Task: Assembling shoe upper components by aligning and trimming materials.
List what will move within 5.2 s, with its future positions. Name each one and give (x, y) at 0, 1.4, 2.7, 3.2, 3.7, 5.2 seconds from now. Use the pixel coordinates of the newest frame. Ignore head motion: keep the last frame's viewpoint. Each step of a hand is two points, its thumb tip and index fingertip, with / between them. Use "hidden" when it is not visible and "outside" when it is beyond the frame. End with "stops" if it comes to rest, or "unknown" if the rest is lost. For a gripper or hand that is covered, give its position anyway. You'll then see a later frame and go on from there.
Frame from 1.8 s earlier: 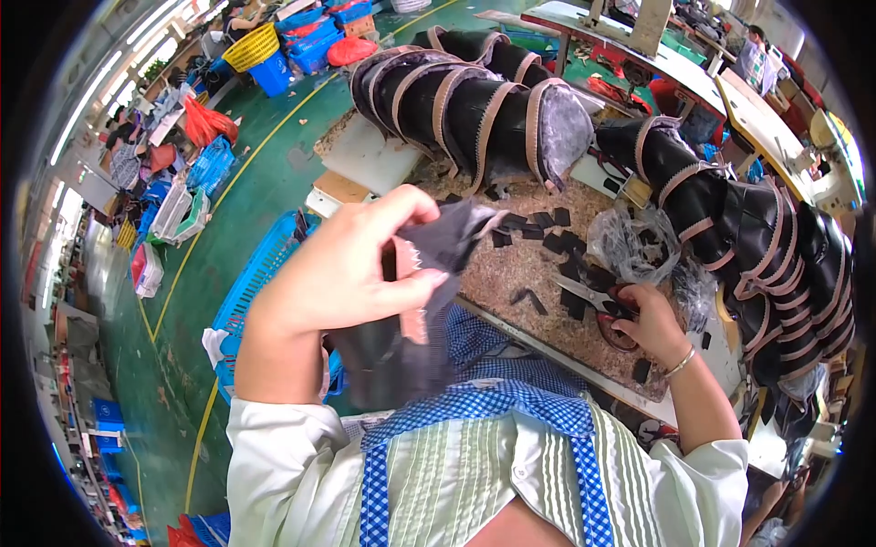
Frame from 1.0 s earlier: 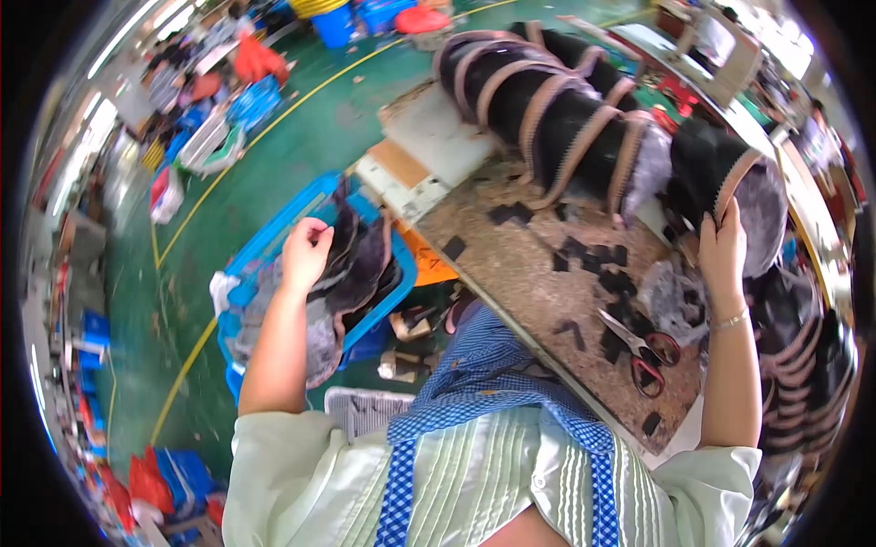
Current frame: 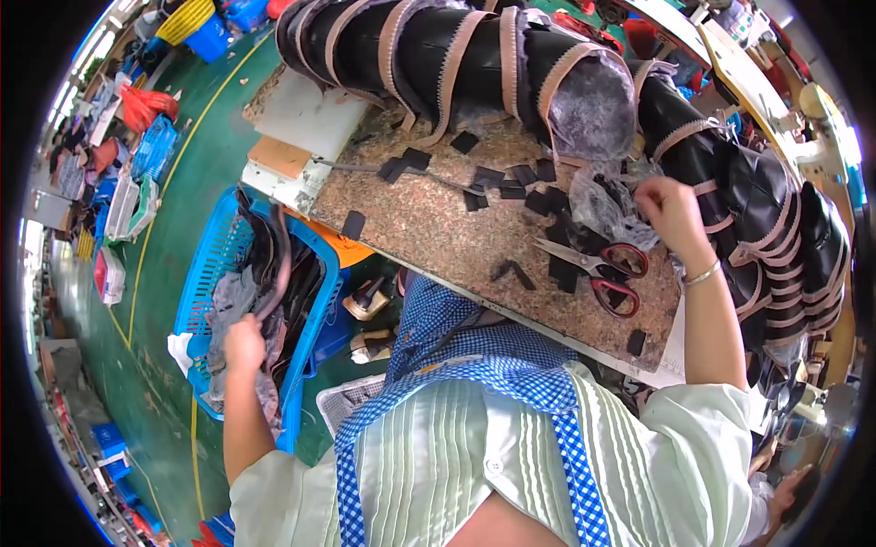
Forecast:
black fur-lined boot upper: (271, 284) (479, 255) (494, 251) (507, 249) (505, 254) (491, 240)
left hand: (256, 328)/(252, 324) (471, 283)/(486, 265) (379, 257)/(394, 232) (439, 312)/(469, 296) (444, 321)/(464, 312) (478, 262)/(480, 259)
right hand: (644, 193)/(642, 186) (512, 310)/(510, 300) (499, 241)/(501, 231) (504, 263)/(500, 253) (497, 269)/(491, 268) (495, 271)/(500, 251)

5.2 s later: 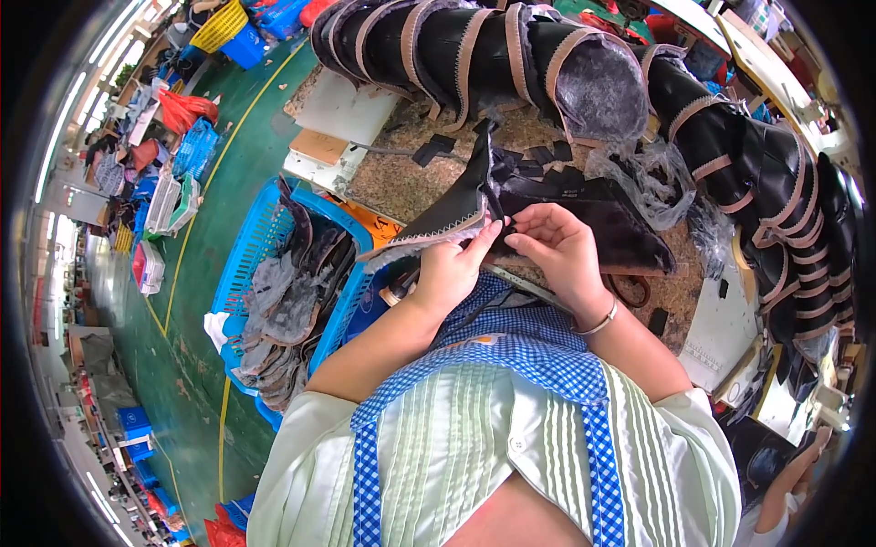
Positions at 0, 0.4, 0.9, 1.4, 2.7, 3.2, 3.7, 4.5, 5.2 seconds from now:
black fur-lined boot upper: (509, 212) (507, 211) (512, 213) (506, 216) (490, 218) (504, 231) (508, 221) (505, 213) (503, 212)
left hand: (495, 227)/(498, 226) (495, 241)/(496, 229) (502, 243)/(496, 235) (517, 237)/(513, 232) (498, 255)/(500, 236) (533, 248)/(537, 237) (530, 261)/(532, 243) (517, 247)/(525, 227) (521, 246)/(526, 233)
right hand: (511, 238)/(516, 219) (512, 230)/(513, 211) (549, 252)/(556, 211) (611, 233)/(613, 203) (558, 227)/(560, 221) (575, 269)/(565, 285) (554, 243)/(552, 230) (556, 242)/(555, 227) (551, 252)/(551, 238)

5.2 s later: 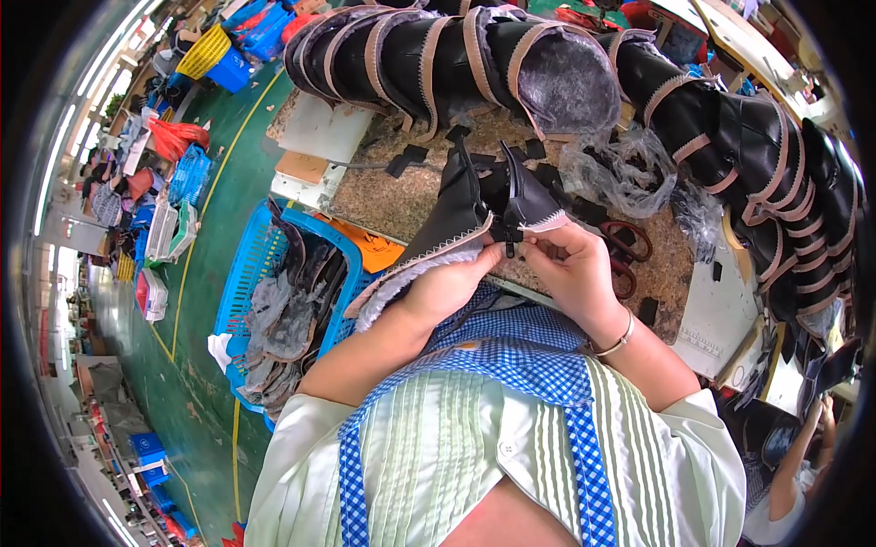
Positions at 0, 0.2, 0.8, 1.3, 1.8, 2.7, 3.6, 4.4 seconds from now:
black fur-lined boot upper: (475, 216) (474, 224) (491, 279) (473, 294) (482, 299) (494, 215) (458, 308) (460, 318)
red-handled scissors: (608, 242) (608, 242) (608, 242) (608, 242) (608, 242) hidden (656, 212) (601, 268)
left hand: (497, 247)/(501, 234) (508, 247)/(511, 237) (456, 339)/(470, 308) (342, 425)/(385, 365) (486, 276)/(479, 241) (333, 176)/(347, 195) (452, 256)/(473, 230) (476, 278)/(502, 174)
right hand: (525, 251)/(524, 237) (531, 266)/(530, 245) (564, 179)/(569, 175) (549, 281)/(541, 234) (536, 261)/(540, 204) (551, 229)/(533, 197) (649, 247)/(666, 223) (594, 311)/(616, 260)

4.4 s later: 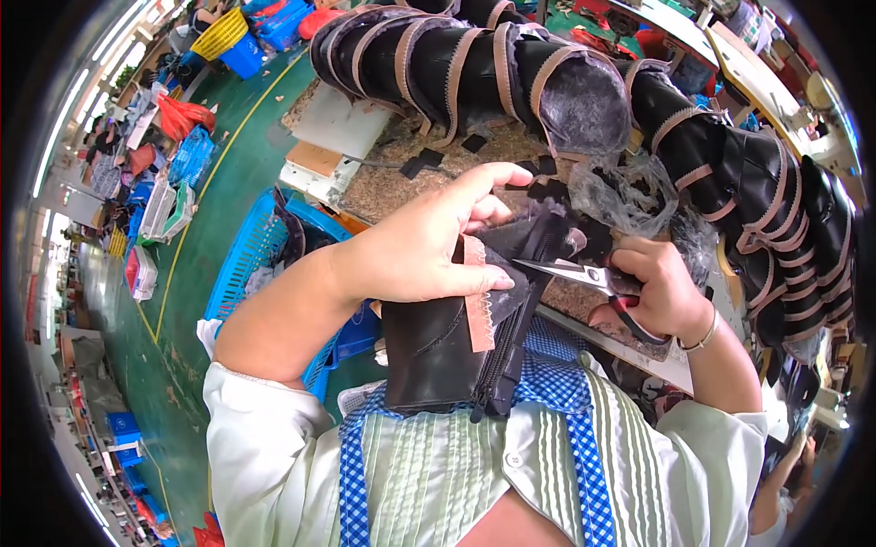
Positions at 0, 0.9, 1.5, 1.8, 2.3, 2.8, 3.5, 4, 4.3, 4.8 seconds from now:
black fur-lined boot upper: (567, 93) (567, 93) (540, 67) (515, 58) (553, 72) (536, 68) stops
black fur-lined boot upper: (465, 321) (582, 171) (605, 92) (579, 64) (601, 90) (592, 91) stops
black fur-lined boot upper: hidden hidden hidden hidden (278, 289) (301, 305) (211, 323) (433, 227) (420, 218) (425, 240)
red-handled scissors: (602, 282) (621, 252) stops
left hand: (490, 283)/(522, 186) (380, 133)/(377, 119) (325, 67)/(326, 77) (317, 76)/(326, 71) (343, 122)/(317, 128) (286, 323)/(266, 332) (128, 382)/(104, 343) (341, 232)/(332, 209) (332, 231)/(319, 212) (334, 238)/(349, 212)
right hand: (594, 321)/(617, 275) (623, 234)/(613, 206) (539, 105)/(551, 117) (527, 88)/(528, 79) (569, 121)/(572, 118) (659, 217)/(660, 207) (642, 190)/(635, 183) (650, 200)/(653, 195) (578, 268)/(579, 260) (620, 186)/(630, 179)

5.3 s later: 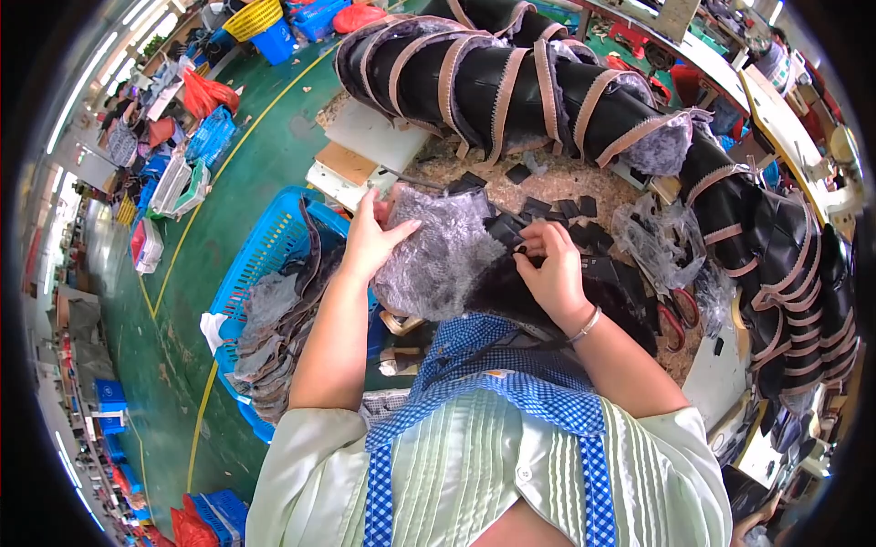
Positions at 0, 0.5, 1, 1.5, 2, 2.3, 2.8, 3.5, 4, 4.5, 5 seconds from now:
black fur-lined boot upper: (493, 267) (511, 274) (517, 270) (508, 263) (512, 259) (519, 263) (523, 271) (535, 275) (520, 264) (528, 266) (529, 263)
left hand: (417, 221)/(393, 184) (494, 305)/(506, 280) (497, 312)/(503, 297) (532, 340)/(526, 328) (510, 279)/(515, 272) (512, 287)/(516, 277) (519, 306)/(523, 294) (528, 315)/(540, 298) (537, 293)/(543, 276) (557, 295)/(568, 278) (560, 284)/(571, 278)
right hand: (520, 256)/(523, 237) (556, 250)/(560, 238) (514, 286)/(511, 284) (524, 264)/(521, 258) (536, 280)/(530, 263) (527, 293)/(532, 265) (532, 286)/(527, 279) (660, 325)/(674, 308) (583, 305)/(594, 287) (622, 286)/(634, 285) (587, 306)/(575, 306)

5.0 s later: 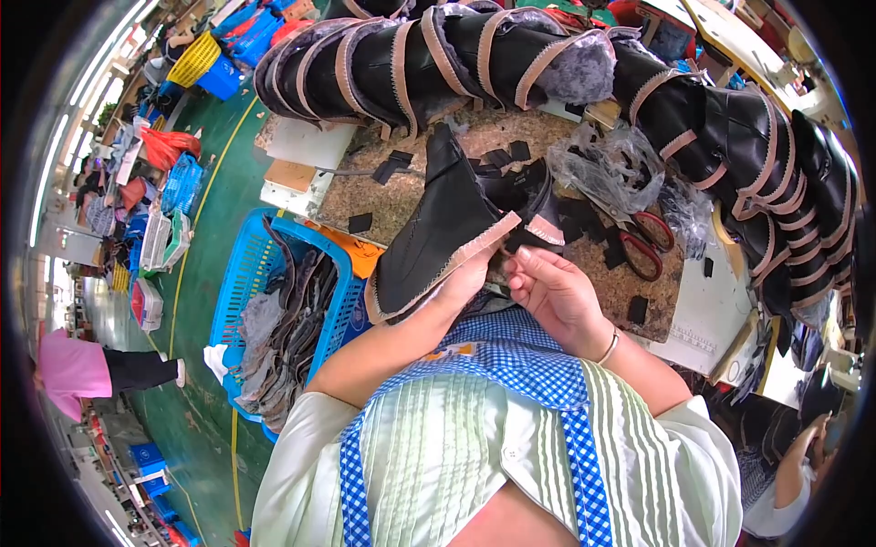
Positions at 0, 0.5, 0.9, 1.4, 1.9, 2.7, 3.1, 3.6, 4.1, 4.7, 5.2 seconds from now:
black fur-lined boot upper: (463, 222) (462, 219) (462, 216) (462, 216) (463, 225) (470, 263) (466, 279) (451, 309) (450, 315) (464, 246) (450, 315)
left hand: (499, 235)/(512, 227) (490, 252)/(499, 232) (491, 251)/(499, 230) (487, 247)/(496, 228) (499, 258)/(505, 240) (523, 279)/(544, 252) (498, 325)/(517, 300) (397, 302)/(403, 223) (459, 266)/(453, 187) (381, 242)/(361, 196) (446, 270)/(453, 232)
right hand: (529, 250)/(517, 253) (515, 232)/(511, 221) (516, 233)/(512, 223) (511, 249)/(508, 237) (520, 259)/(515, 249) (543, 266)/(543, 255) (536, 217)/(524, 194) (514, 278)/(510, 236) (516, 268)/(518, 251) (512, 252)/(499, 195) (629, 237)/(637, 210)

